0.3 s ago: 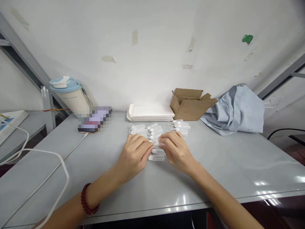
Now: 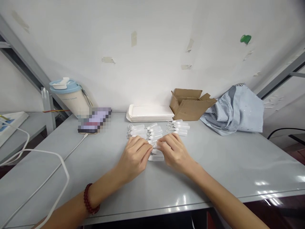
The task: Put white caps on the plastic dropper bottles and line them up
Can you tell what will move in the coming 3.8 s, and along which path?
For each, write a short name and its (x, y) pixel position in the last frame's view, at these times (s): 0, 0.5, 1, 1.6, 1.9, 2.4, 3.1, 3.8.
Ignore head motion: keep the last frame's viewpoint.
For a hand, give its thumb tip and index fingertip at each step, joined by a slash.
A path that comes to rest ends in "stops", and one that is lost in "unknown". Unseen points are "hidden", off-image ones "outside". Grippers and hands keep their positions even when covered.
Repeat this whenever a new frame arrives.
left hand: (150, 147)/(153, 151) (151, 149)/(154, 151) (152, 149)/(154, 152) (151, 148)/(155, 153) (152, 148)/(155, 151) (151, 146)/(152, 150) (140, 135)/(142, 132) (140, 135)/(143, 134)
right hand: (163, 145)/(158, 148) (163, 143)/(159, 146) (163, 144)/(159, 148) (163, 146)/(158, 150) (161, 145)/(158, 148) (160, 146)/(158, 146) (154, 143)/(153, 140) (171, 132)/(170, 129)

